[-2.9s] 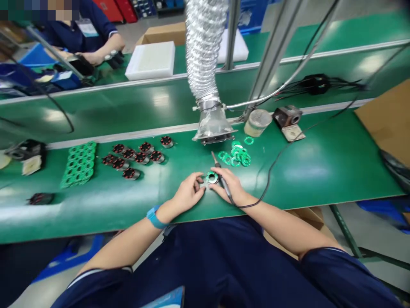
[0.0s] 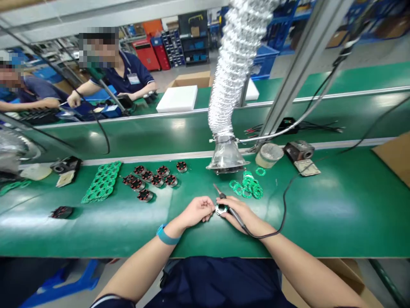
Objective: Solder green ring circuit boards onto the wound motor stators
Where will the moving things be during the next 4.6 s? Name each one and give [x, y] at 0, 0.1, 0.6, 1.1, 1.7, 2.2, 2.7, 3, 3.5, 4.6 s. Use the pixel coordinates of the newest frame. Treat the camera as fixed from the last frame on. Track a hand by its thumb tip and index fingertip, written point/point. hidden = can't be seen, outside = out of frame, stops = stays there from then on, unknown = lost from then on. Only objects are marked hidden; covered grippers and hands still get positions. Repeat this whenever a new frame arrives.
soldering iron: [231, 210] [231, 210] [232, 209] [234, 212] [265, 224] [268, 218] [274, 224] [270, 217] [273, 215] [271, 208]
motor stator with green ring board: [221, 209] [220, 209] [219, 206] [221, 205] [197, 180] [167, 147] [153, 155] stops
wound motor stator: [182, 167] [182, 167] [182, 167] [182, 167] [182, 167] [182, 167] [182, 167] [182, 167] [182, 167] [191, 174]
left hand: [218, 208]/[213, 209] [218, 207]/[212, 210] [220, 210]/[212, 211] [219, 222]/[221, 209] [204, 181]/[198, 174] [178, 144]/[166, 144] [140, 194]/[129, 188] [131, 217]/[125, 211] [126, 220]/[124, 218] [200, 180]/[192, 175]
right hand: [222, 215]/[216, 204] [222, 215]/[217, 202] [219, 214]/[218, 200] [220, 213]/[221, 200] [254, 218]/[251, 207] [259, 208]/[258, 199] [259, 215]/[260, 199] [259, 212]/[260, 197] [265, 206]/[264, 197] [260, 206]/[260, 197]

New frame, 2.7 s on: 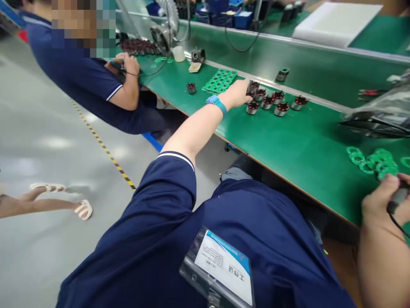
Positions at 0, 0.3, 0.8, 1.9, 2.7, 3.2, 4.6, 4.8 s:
soldering iron: [398, 198] [393, 193] [396, 195] [400, 189] [367, 173] [350, 175] [395, 202] [397, 201]
wound motor stator: [299, 103] [299, 103] [299, 103] [301, 112] [319, 150] [322, 161] [332, 158] [328, 158]
green ring circuit board: hidden hidden hidden hidden hidden [331, 166] [354, 166] [354, 166]
left hand: [254, 97]/[246, 88] [230, 115]/[226, 109] [226, 115]/[223, 113] [307, 122]/[302, 113] [320, 158]/[336, 148] [323, 168]/[338, 161] [333, 166]/[350, 158] [332, 166]/[348, 158]
right hand: [388, 179]/[401, 170] [385, 179]/[397, 170] [397, 180]/[397, 176] [380, 179]/[393, 171] [344, 163]/[358, 157] [343, 170]/[341, 163] [370, 183]/[368, 178] [375, 184]/[374, 178]

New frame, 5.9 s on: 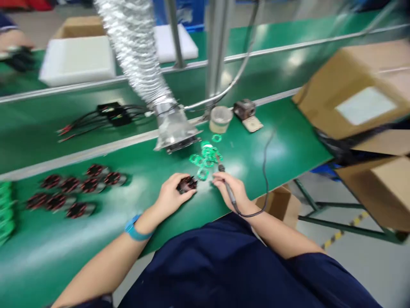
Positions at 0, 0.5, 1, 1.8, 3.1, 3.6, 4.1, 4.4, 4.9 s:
soldering iron: [227, 187] [209, 179] [197, 189] [199, 184] [202, 185] [201, 184] [200, 186] [209, 187] [213, 198]
wound motor stator: [186, 185] [180, 188] [179, 190] [182, 190] [185, 188] stops
green ring circuit board: [203, 175] [193, 178] [189, 186] stops
left hand: [195, 191]/[191, 179] [187, 194]/[185, 179] [191, 195]/[180, 180] [190, 194]/[184, 180] [179, 193]/[179, 186] [177, 190]/[176, 192] [178, 183]/[183, 181] [178, 184]/[180, 183] [176, 185]/[179, 187]
right hand: [212, 184]/[210, 177] [194, 180]/[201, 173] [184, 194]/[182, 186] [183, 197]/[183, 182] [186, 196]/[186, 182] [187, 199]/[186, 180] [186, 198]/[183, 179] [198, 192]/[199, 164] [197, 198]/[193, 190]

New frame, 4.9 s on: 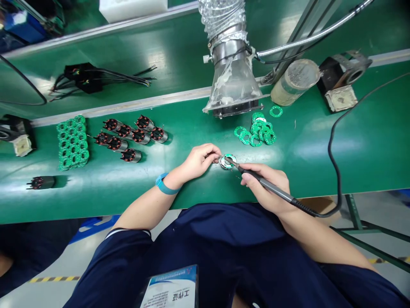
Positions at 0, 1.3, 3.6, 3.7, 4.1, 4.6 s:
soldering iron: [266, 183] [254, 170] hidden [247, 173] [237, 170] [258, 179]
left hand: [218, 155]/[220, 158] [218, 155]/[221, 159] [220, 167]/[220, 162] [219, 165]/[220, 162] [224, 159]/[217, 161] [221, 159]/[217, 160]
right hand: [243, 177]/[241, 166] [236, 166]/[232, 153] unknown

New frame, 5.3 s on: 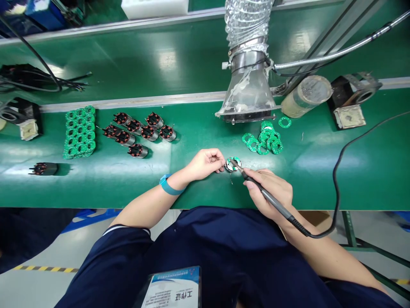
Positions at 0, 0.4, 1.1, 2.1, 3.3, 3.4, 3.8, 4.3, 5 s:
soldering iron: [268, 196] [255, 172] [247, 168] [250, 170] [276, 187] [277, 191] [271, 191] [273, 179] [252, 165]
right hand: [249, 185]/[244, 171] [237, 173]/[235, 157] [231, 169]/[231, 156] [234, 170]/[238, 154] [255, 180]/[253, 160] [255, 180]/[249, 164] [249, 179]/[242, 166] [251, 173]/[250, 153] [234, 168]/[233, 154]

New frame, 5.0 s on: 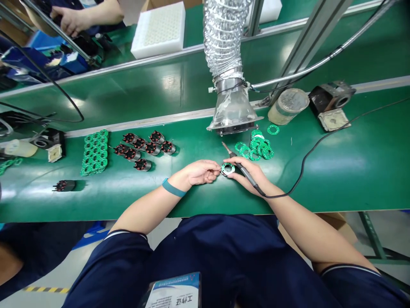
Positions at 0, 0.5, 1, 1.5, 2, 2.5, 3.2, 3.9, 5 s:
soldering iron: [244, 171] [247, 174] [265, 182] [270, 164] [276, 159] [244, 181] [243, 174] [264, 189] [262, 189]
wound motor stator: [227, 169] [228, 171] [222, 168] [175, 102] [163, 105] stops
wound motor stator: [168, 148] [168, 148] [168, 148] [168, 148] [169, 147] [200, 166] [216, 179] [216, 171] [217, 171]
green ring circuit board: [228, 169] [229, 170] [223, 166] [173, 97] [160, 101] stops
left hand: [223, 169]/[217, 170] [222, 178]/[226, 171] [228, 171]/[222, 161] [183, 98]/[172, 99] [179, 154]/[170, 150] [204, 172]/[200, 162] [216, 186]/[220, 173] [220, 178]/[223, 164] [221, 179]/[224, 165]
right hand: [228, 174]/[226, 162] [228, 176]/[229, 161] [252, 171]/[250, 161] [264, 157]/[263, 149] [273, 156]/[270, 147] [234, 182]/[233, 172] [232, 177]/[231, 168] [248, 183]/[246, 178] [246, 184]/[244, 179]

